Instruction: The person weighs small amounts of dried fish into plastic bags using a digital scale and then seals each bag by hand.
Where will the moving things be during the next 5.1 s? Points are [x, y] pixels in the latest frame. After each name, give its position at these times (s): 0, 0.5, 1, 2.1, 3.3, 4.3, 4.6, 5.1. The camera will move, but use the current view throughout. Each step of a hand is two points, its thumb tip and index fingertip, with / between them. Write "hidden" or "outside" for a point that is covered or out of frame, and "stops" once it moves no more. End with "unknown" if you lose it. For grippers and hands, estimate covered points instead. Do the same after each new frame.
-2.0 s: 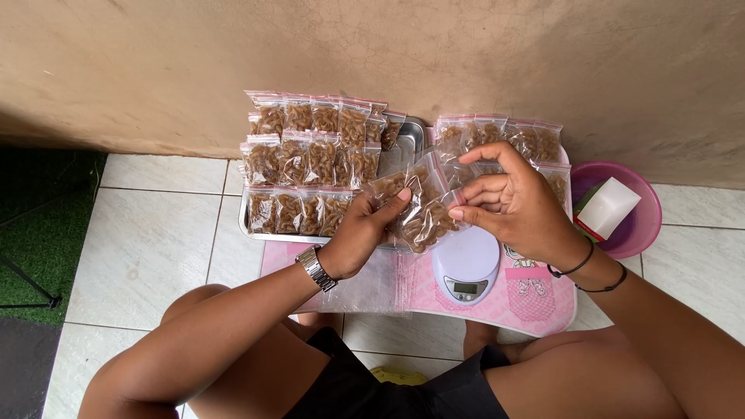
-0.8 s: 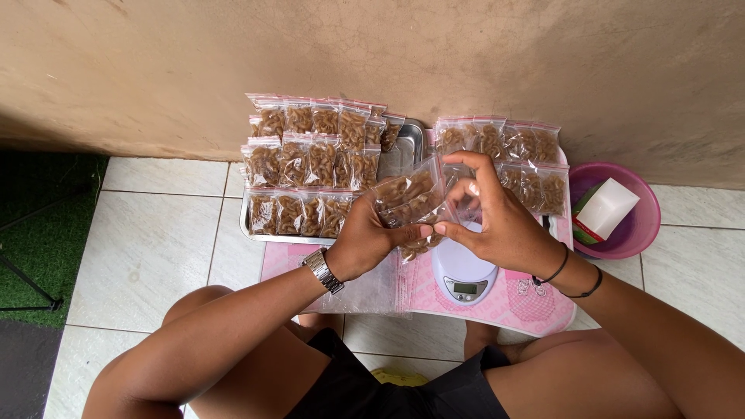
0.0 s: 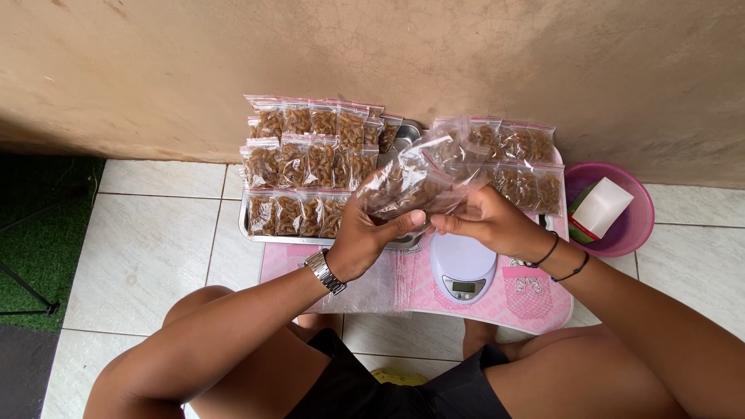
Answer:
clear plastic bag holding dried fish packets: [413, 186] [435, 200] [432, 213] [423, 201] [438, 217] [448, 216] [446, 210] [457, 220]
left hand: [423, 219]/[413, 173] [413, 214]/[419, 195] [415, 220]/[406, 217] [423, 229]/[418, 193] [403, 200]/[420, 199] [378, 186]/[402, 191] [400, 200]/[405, 175] [434, 236]/[438, 202]
right hand: [437, 223]/[427, 212] [470, 209]/[474, 189] [450, 224]/[447, 211] [439, 223]/[447, 221] [473, 193]/[457, 193] [517, 171]/[478, 180] [483, 190]/[470, 169] [457, 217]/[448, 176]

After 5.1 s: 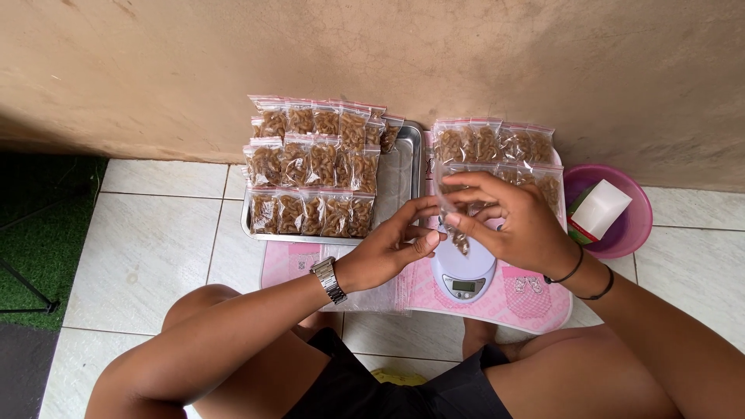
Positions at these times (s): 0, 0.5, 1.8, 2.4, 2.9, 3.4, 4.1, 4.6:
clear plastic bag holding dried fish packets: [456, 219] [437, 214] [464, 205] [467, 226] [462, 243] stops
left hand: [433, 235]/[437, 201] [413, 222]/[426, 206] [443, 225]/[435, 224] [445, 237]/[438, 229] [436, 245]/[429, 232] [438, 228]/[436, 200] [439, 232]/[444, 205] [438, 234]/[445, 210]
right hand: [456, 216]/[447, 176] [468, 202]/[466, 150] [480, 218]/[480, 164] [488, 224]/[488, 196] [480, 244]/[483, 202] [506, 224]/[511, 187] [511, 226]/[510, 203] [494, 240]/[489, 217]

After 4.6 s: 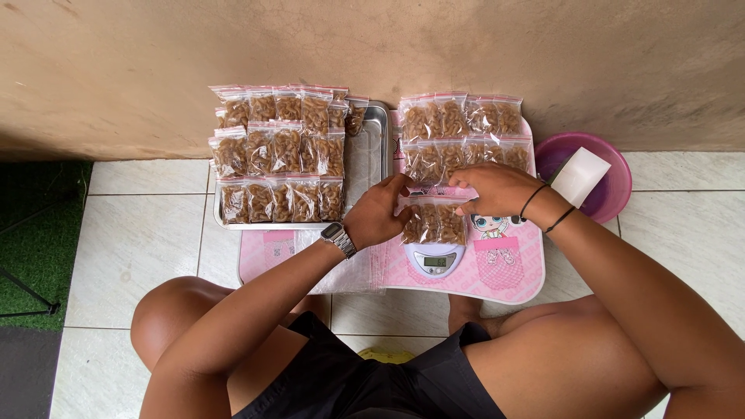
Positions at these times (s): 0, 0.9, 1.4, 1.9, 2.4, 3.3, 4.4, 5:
clear plastic bag holding dried fish packets: [434, 221] [436, 219] [438, 200] [438, 184] [455, 153] [504, 120] [504, 114] [504, 112]
left hand: [406, 212]/[412, 188] [408, 213]/[409, 186] [414, 207]/[410, 201] [429, 196]/[411, 184] [441, 162]/[429, 158] [484, 129]/[477, 114] [473, 144]/[471, 108] [473, 160]/[484, 123]
right hand: [463, 213]/[458, 191] [453, 226]/[459, 209] [456, 211]/[458, 196] [460, 184]/[463, 174] [477, 148]/[478, 116] [509, 136]/[506, 105] [481, 147]/[486, 103] [490, 154]/[492, 104]

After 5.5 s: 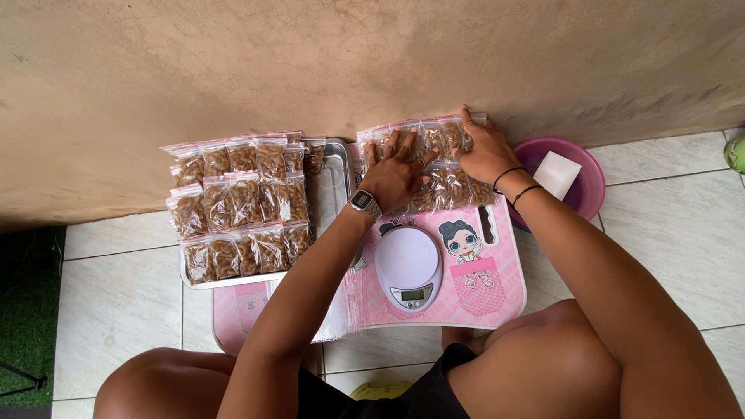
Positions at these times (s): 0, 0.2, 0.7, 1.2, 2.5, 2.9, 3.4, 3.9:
clear plastic zip bag: hidden hidden hidden hidden [305, 310] [305, 310] [305, 310] [302, 283]
left hand: [428, 178]/[437, 149] [428, 182]/[438, 152] [425, 180]/[432, 148] [419, 178]/[425, 144] [309, 264]/[305, 253] [309, 276]/[307, 267] [305, 273]/[305, 263] [290, 263]/[292, 264]
right hand: [455, 152]/[462, 108] [455, 153]/[453, 121] [449, 151]/[440, 127] [440, 160]/[437, 137] [356, 306]/[335, 300] [365, 307]/[344, 301] [348, 329]/[332, 302] [341, 282]/[335, 283]

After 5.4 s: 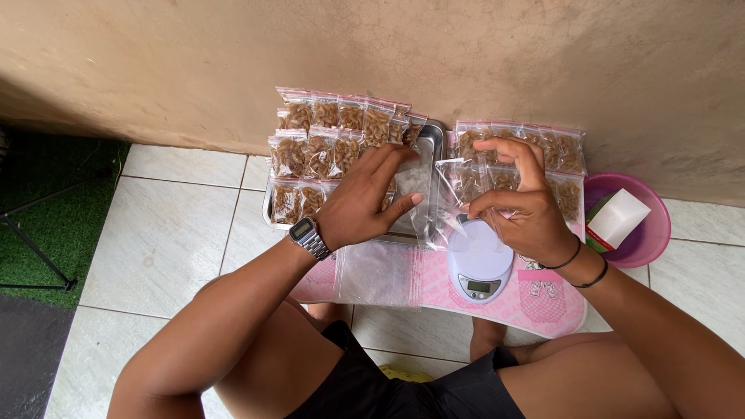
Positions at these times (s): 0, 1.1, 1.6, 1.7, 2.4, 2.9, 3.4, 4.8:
clear plastic zip bag: [440, 203] [434, 219] [436, 214] [437, 213] [443, 214] [441, 224] [442, 222] [399, 171]
left hand: [418, 197]/[419, 160] [419, 218]/[418, 209] [424, 220]/[422, 211] [428, 225]/[427, 211] [425, 233]/[434, 203] [420, 240]/[433, 210] [422, 243]/[436, 209] [374, 192]/[387, 154]
right hand: [463, 199]/[467, 214] [450, 232]/[435, 220] [451, 226]/[435, 223] [450, 226]/[433, 224] [447, 238]/[427, 216] [440, 261]/[414, 238] [445, 261]/[417, 237] [473, 176]/[464, 174]

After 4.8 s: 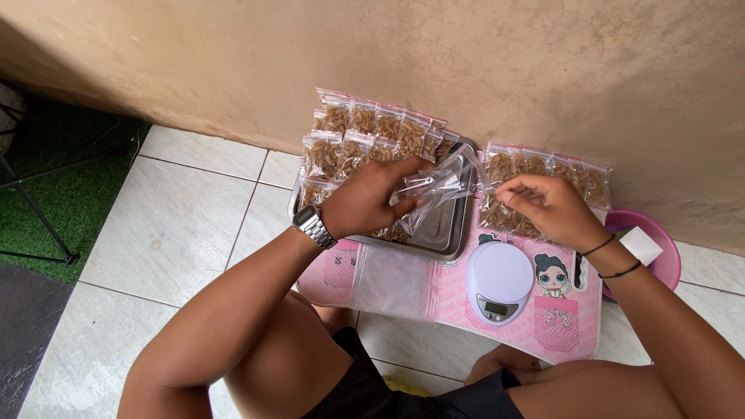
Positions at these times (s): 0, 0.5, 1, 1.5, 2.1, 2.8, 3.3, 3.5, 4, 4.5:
clear plastic zip bag: [440, 186] [406, 164] [408, 170] [435, 194] [466, 233] [476, 235] [480, 245] [478, 249] [491, 247] [474, 260]
small zip packet of dried fish: hidden hidden [443, 182] [517, 187] [527, 210] [535, 213] [501, 219] [490, 217] [488, 227] [460, 264]
left hand: [413, 204]/[432, 169] [390, 182]/[401, 146] [394, 185]/[403, 153] [411, 211]/[423, 181] [457, 246]/[468, 217] [466, 252]/[477, 220] [478, 252]/[473, 245] [476, 245]/[470, 246] [479, 251]/[478, 248] [480, 246]/[477, 231]
right hand: [507, 199]/[497, 195] [421, 186]/[431, 192] [439, 185]/[446, 181] [509, 204]/[504, 174] [525, 219]/[529, 196] [526, 219]/[524, 203] [496, 235]/[495, 208] [497, 223]/[491, 204] [492, 234]/[493, 192] [477, 263]/[468, 194]

